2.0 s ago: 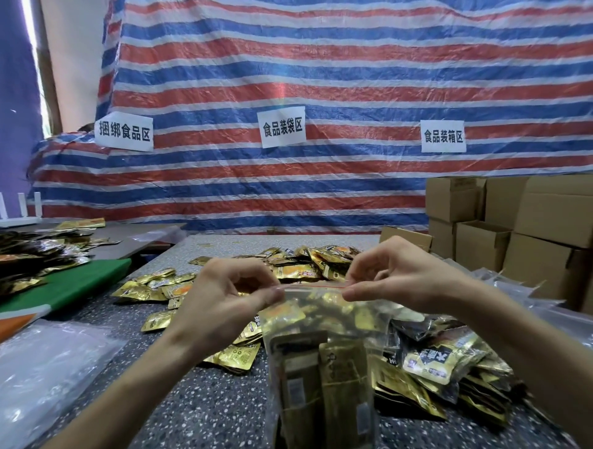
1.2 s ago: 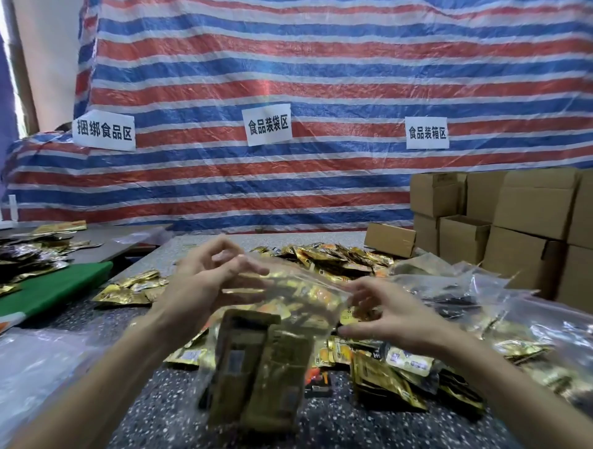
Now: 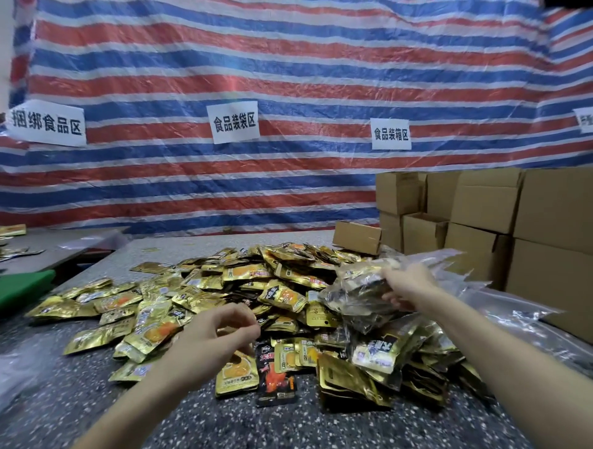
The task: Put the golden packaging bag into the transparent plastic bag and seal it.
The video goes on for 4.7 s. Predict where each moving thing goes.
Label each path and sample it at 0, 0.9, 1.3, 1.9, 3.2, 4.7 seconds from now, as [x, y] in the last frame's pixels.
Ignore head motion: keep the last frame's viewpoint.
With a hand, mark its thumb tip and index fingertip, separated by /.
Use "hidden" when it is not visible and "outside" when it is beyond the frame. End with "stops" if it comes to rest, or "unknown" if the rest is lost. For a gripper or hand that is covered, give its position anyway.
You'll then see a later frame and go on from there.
clear zip bag: hidden hidden outside outside outside [226, 349]
left hand: [258, 330]/[259, 335] [133, 370]/[135, 367] outside [30, 335]/[30, 340] [8, 384]/outside [205, 326]/[209, 338]
right hand: [384, 274]/[387, 287] [281, 319]/[278, 327] [277, 332]/[276, 337] [278, 334]/[276, 340] [273, 341]/[270, 348] [297, 303]/[290, 347]

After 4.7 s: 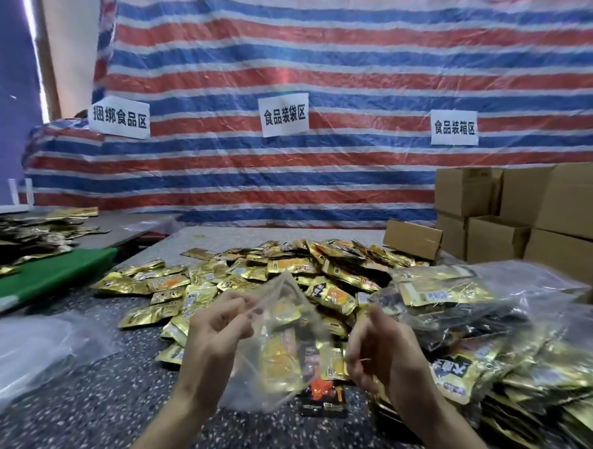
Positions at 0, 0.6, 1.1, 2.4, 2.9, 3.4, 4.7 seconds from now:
clear zip bag: [273, 347] [268, 347] [254, 359] [285, 356] [250, 341] [247, 338] [230, 369]
bundle of gold snack packets: hidden [336, 278] [289, 341] [282, 384] [250, 387] [227, 389] [188, 443]
left hand: [253, 319]/[255, 332] [249, 312]/[243, 323] [246, 317]/[237, 332] [237, 288]/[241, 316] [194, 267]/[210, 294] [208, 276]/[222, 299] [208, 277]/[221, 300]
right hand: [360, 305]/[347, 356] [336, 278]/[333, 283] [290, 290]/[280, 301] [326, 279]/[317, 287] [286, 323]/[273, 303] [267, 309]/[274, 314] [269, 283]/[273, 266]

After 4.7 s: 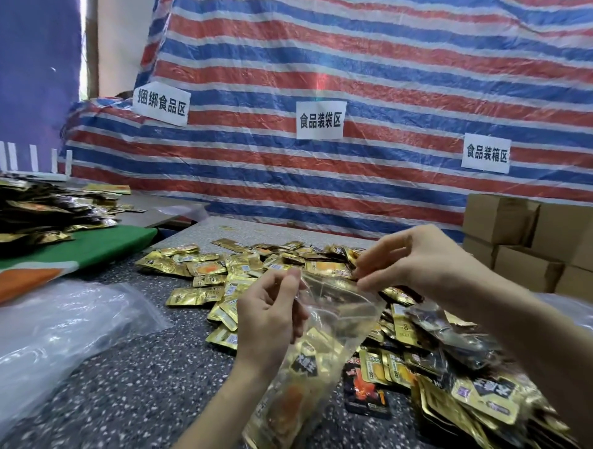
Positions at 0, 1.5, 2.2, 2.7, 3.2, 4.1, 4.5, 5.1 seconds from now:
clear zip bag: [313, 356] [362, 352] [373, 353] [364, 364] [355, 364] [348, 352] [341, 353] [332, 343]
bundle of gold snack packets: [278, 417] hidden hidden hidden hidden [317, 400] [309, 401] [295, 392]
bundle of gold snack packets: [304, 375] [352, 384] [355, 382] [359, 390] [350, 385] [339, 377] [335, 379] [316, 372]
left hand: [297, 271]/[305, 293] [312, 299]/[321, 291] [310, 289]/[316, 289] [330, 296]/[332, 297] [318, 285]/[320, 284] [311, 282]/[311, 281] [310, 277]/[313, 274] [287, 264]/[293, 262]
right hand: [352, 283]/[352, 268] [407, 298]/[398, 319] [426, 296]/[414, 270] [326, 305]/[320, 278] [315, 286]/[317, 287] [381, 294]/[379, 297] [334, 277]/[326, 283] [377, 302]/[385, 308]

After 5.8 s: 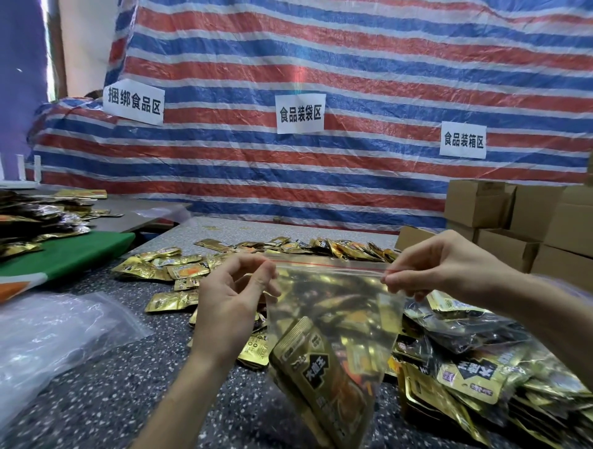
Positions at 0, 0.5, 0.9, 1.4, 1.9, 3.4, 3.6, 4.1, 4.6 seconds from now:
clear zip bag: [332, 347] [344, 352] [324, 355] [320, 361] [325, 357] [325, 356] [321, 353] [328, 347] [473, 245]
bundle of gold snack packets: [298, 403] [314, 411] [287, 409] [283, 406] [285, 404] [294, 405] [290, 402] [301, 405] hidden
bundle of gold snack packets: [320, 375] [335, 384] [312, 382] [311, 381] [315, 384] [317, 382] [313, 381] [321, 375] hidden
left hand: [270, 268]/[274, 269] [276, 274]/[284, 279] [295, 281]/[303, 280] [291, 275]/[298, 277] [283, 270]/[289, 275] [270, 270]/[274, 272] [266, 269]/[273, 273] [270, 271]/[282, 270] [314, 309]/[313, 302]
right hand: [393, 285]/[383, 285] [388, 282]/[394, 286] [304, 289]/[284, 256] [293, 277]/[298, 280] [303, 278]/[312, 283] [395, 296]/[402, 308] [393, 304]/[394, 305] [357, 337]/[357, 350] [486, 257]/[483, 255]

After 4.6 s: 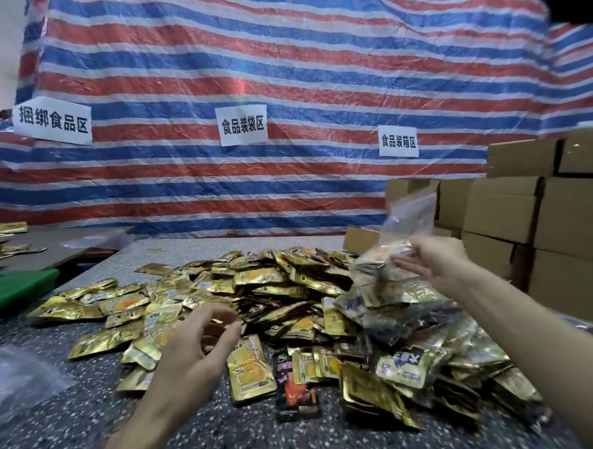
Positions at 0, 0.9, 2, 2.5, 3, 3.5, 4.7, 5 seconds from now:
clear zip bag: [397, 241] [347, 264] stops
clear zip bag: hidden hidden [129, 299] [274, 354] [286, 373] [266, 361] [266, 337] [267, 333]
bundle of gold snack packets: hidden hidden hidden hidden hidden [314, 258] [297, 255] [298, 255]
left hand: [241, 328]/[241, 320] [216, 335]/[215, 321] [91, 312]/[101, 318] [228, 370]/[252, 344] [316, 340]/[283, 350] [257, 316]/[259, 322] [236, 311]/[227, 316] [240, 314]/[230, 321]
right hand: [407, 250]/[405, 249] [268, 346]/[269, 348] [285, 324]/[275, 343] [294, 327]/[292, 338] [286, 335]/[296, 360] [312, 321]/[323, 337] [312, 264]/[305, 259] [314, 249]/[311, 250]

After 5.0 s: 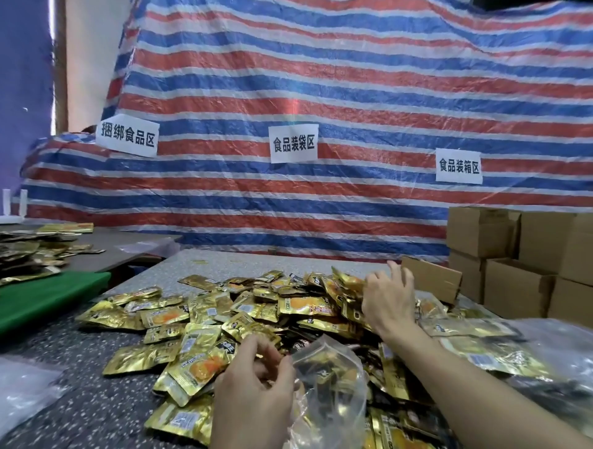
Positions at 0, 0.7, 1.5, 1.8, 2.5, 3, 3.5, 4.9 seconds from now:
clear zip bag: [324, 393] [328, 445] outside [365, 434] [354, 417] [356, 412] [360, 439] [354, 437]
bundle of gold snack packets: [352, 287] [375, 389] [356, 417] outside outside outside outside outside
bundle of gold snack packets: hidden hidden hidden hidden [360, 319] [369, 276] [371, 311] [366, 438]
left hand: [291, 361]/[280, 370] [300, 360]/[311, 375] [289, 347]/[300, 371] [294, 345]/[304, 371] [294, 340]/[299, 363] [293, 341]/[301, 369] [297, 346]/[309, 365] [338, 379]/[333, 350]
right hand: [373, 283]/[368, 283] [376, 358]/[377, 364] [330, 385]/[342, 381] [351, 361]/[376, 349] [369, 330]/[371, 320] [376, 266]/[374, 286] [387, 288]/[373, 294] outside/[368, 415]

